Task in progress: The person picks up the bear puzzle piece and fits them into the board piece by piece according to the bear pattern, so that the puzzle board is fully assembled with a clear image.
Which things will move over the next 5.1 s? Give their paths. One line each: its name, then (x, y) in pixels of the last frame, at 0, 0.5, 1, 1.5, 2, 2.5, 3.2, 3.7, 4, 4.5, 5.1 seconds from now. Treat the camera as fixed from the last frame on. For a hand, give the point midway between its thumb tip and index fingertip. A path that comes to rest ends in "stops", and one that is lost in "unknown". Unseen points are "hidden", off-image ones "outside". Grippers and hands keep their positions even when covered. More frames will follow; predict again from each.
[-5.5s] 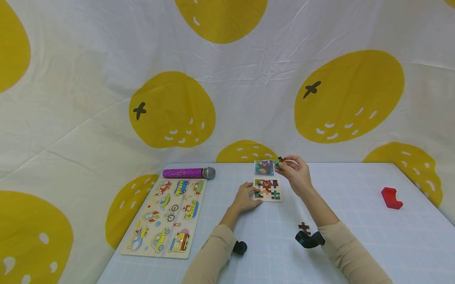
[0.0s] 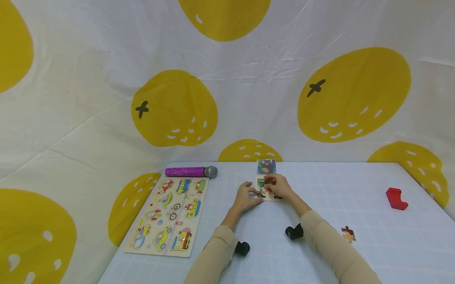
right hand: (265, 183) (267, 181) (260, 189) (258, 191) (259, 193) (259, 192) (259, 192) (258, 192) (258, 191) (259, 190) (262, 188)

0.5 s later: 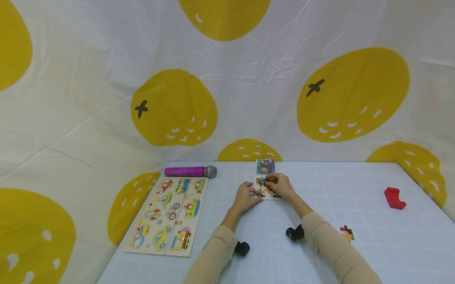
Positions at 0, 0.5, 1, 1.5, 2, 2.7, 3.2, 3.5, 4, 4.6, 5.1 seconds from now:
right hand: (267, 181) (259, 189) (257, 190) (258, 192) (258, 191) (258, 192) (258, 192) (258, 191) (259, 190) (262, 188) (263, 188)

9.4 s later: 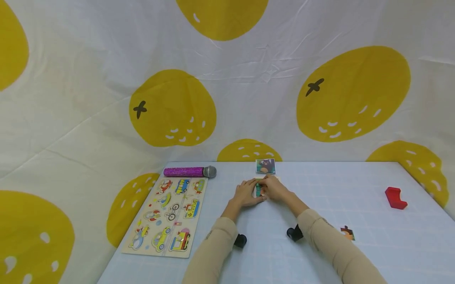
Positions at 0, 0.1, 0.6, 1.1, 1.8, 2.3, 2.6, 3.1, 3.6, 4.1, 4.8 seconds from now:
right hand: (259, 187) (260, 187) (259, 192) (259, 191) (258, 193) (262, 193) (262, 196) (263, 195) (288, 186) (324, 210) (305, 234)

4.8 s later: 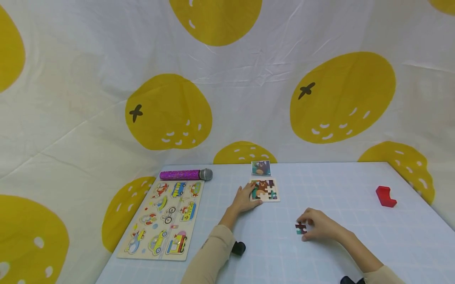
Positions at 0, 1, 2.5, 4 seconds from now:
dark brown and teal jigsaw piece: (301, 228) (293, 160) (287, 156) (275, 185)
right hand: (300, 233) (294, 161) (286, 155) (273, 185)

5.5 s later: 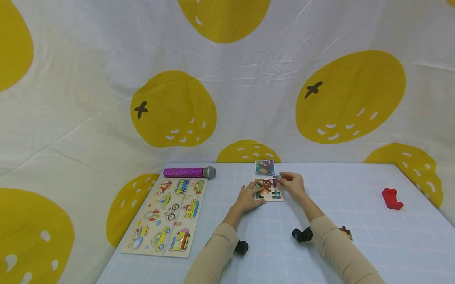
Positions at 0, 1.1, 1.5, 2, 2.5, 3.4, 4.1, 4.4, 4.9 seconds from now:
dark brown and teal jigsaw piece: (277, 181) (277, 181) (275, 185) (274, 179) (277, 170) (276, 181) (275, 186) stops
right hand: (280, 178) (279, 180) (277, 184) (278, 179) (281, 171) (281, 179) (277, 186) stops

